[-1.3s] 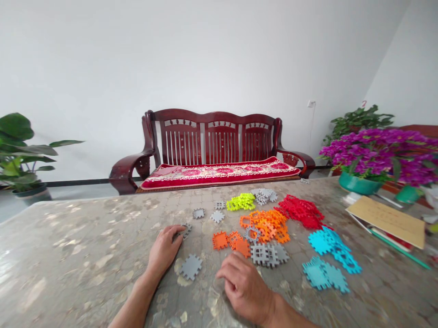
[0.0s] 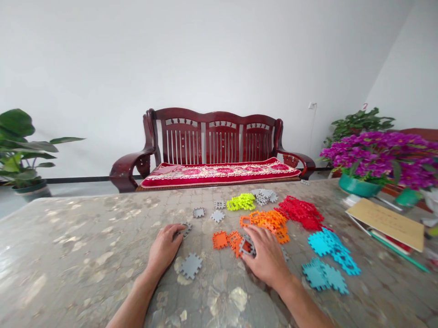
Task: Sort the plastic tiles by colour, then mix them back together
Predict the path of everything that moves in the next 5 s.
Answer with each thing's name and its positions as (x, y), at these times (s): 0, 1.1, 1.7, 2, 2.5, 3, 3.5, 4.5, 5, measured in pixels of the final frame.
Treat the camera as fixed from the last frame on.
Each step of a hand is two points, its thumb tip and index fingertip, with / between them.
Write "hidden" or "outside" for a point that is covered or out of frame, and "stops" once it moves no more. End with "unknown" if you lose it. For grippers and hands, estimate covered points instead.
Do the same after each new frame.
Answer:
grey open-frame tile: (247, 246) (251, 236) (250, 230) (247, 233) (228, 226) (222, 206) stops
grey ring tile: hidden (250, 235) (251, 231) (248, 234) (227, 227) (221, 206) (218, 204) hidden hidden
solid grey tile: (218, 216) (218, 216) (218, 216) (218, 216) (218, 216) (218, 216) (218, 216) (243, 201) (266, 191)
right hand: (247, 252)/(243, 230) (256, 242)/(248, 224) (253, 239)/(252, 220) (250, 240)/(248, 222) (228, 232)/(226, 214) (222, 210)/(223, 196) (219, 206)/(220, 196) (245, 206)/(246, 197) (265, 192)/(268, 186)

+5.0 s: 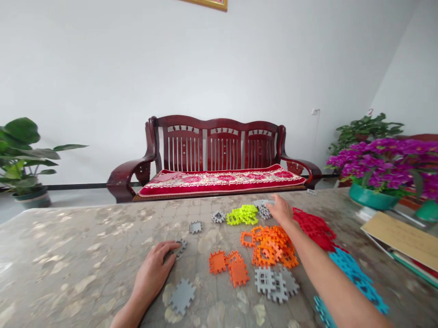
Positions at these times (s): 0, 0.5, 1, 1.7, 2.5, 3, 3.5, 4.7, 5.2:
bunch of grey lattice tiles: (276, 282) (271, 281) (266, 271) (279, 278) (278, 283) (278, 287) (277, 285) (276, 283) (273, 280)
right hand: (268, 204)/(271, 197) (276, 284)/(265, 255) (270, 280)/(261, 260) (289, 269)/(282, 247) (295, 304)/(272, 267) (294, 307)/(275, 277) (290, 306)/(275, 274) (288, 305)/(273, 268) (281, 298)/(269, 271)

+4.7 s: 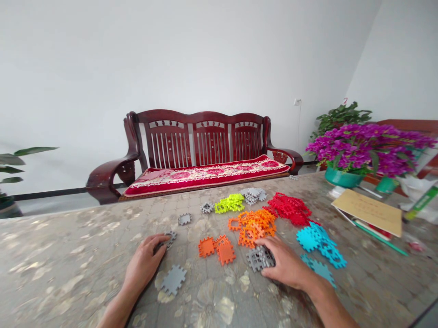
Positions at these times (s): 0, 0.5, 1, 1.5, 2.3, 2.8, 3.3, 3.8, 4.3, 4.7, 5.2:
bunch of grey lattice tiles: (260, 258) (257, 256) (255, 257) (218, 220) (214, 217) (214, 217) (207, 212) (214, 214) stops
grey ring tile: (170, 239) (170, 239) (170, 239) (170, 239) (170, 239) (170, 239) (170, 239) (170, 239) (170, 239) (170, 239) (179, 245)
solid grey tile: (174, 279) (174, 279) (174, 279) (174, 279) (174, 279) (174, 279) (174, 279) (174, 279) (174, 281) (182, 271) (184, 267)
left hand: (164, 245)/(169, 240) (165, 245)/(169, 240) (165, 245)/(169, 239) (164, 245)/(170, 239) (164, 247)/(170, 240) (164, 246)/(170, 241) (163, 247)/(170, 240) (175, 254)/(179, 243) (170, 274)/(174, 255) (175, 283)/(185, 263) (175, 253)/(178, 250)
right hand: (269, 273)/(256, 245) (263, 268)/(253, 248) (262, 268)/(252, 249) (220, 231)/(217, 213) (228, 213)/(218, 202) (234, 199)/(232, 189) (219, 220)/(213, 214) (211, 258)/(205, 251) (216, 254)/(209, 248) (218, 250)/(210, 248) (222, 243)/(214, 242)

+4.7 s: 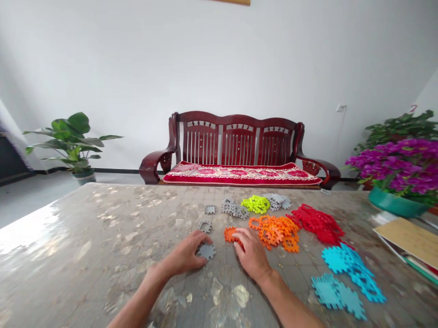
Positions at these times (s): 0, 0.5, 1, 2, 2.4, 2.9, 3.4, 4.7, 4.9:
grey ring tile: (205, 227) (207, 228) (229, 203) hidden hidden hidden hidden hidden hidden
grey square tile: (210, 210) (210, 210) (211, 209) (212, 209) (217, 229) (217, 226) (218, 219) (226, 219) (226, 219)
left hand: (200, 259)/(209, 246) (201, 235)/(204, 234) (226, 213)/(228, 212) (207, 208)/(207, 215) (217, 223)/(217, 214) (214, 233)/(219, 222) (214, 217)/(213, 215) (219, 220)/(219, 208) (221, 224)/(218, 215)

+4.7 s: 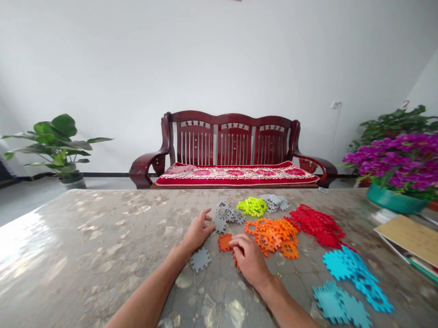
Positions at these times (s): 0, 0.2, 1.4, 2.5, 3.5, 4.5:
solid grey tile: (201, 260) (201, 260) (203, 263) (208, 244) (205, 236) (215, 225)
left hand: (213, 226)/(212, 213) (214, 230)/(212, 220) (201, 264)/(208, 253) (204, 255)/(209, 241) (203, 243)/(204, 231) (217, 231)/(216, 222)

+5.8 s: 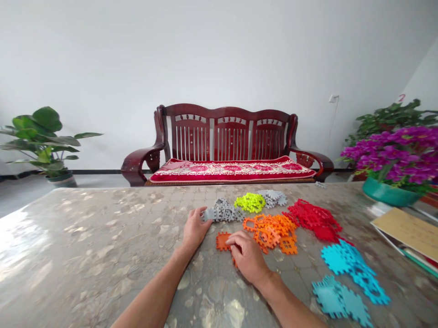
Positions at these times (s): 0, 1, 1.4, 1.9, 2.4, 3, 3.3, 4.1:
solid orange tiles: (224, 242) (232, 245) (233, 241) (239, 243) (230, 240) stops
teal tiles: (340, 301) (340, 301) (340, 301) (340, 301) (340, 301) (340, 301) (340, 301) (331, 272)
bright blue tiles: (353, 269) (353, 269) (353, 269) (353, 269) (353, 269) (353, 269) (353, 269) (337, 254)
left hand: (208, 220)/(206, 209) (225, 241)/(227, 235) (224, 248)/(229, 234) (241, 236)/(242, 225) (255, 242)/(264, 229) (250, 256)/(260, 254) outside/(328, 325) (337, 315)/(338, 291)
right hand: (235, 247)/(225, 247) (236, 268)/(233, 234) (238, 249)/(237, 230) (285, 217)/(288, 208) (281, 219)/(278, 213) (286, 210)/(282, 202) (310, 216)/(304, 210) (328, 248)/(322, 238)

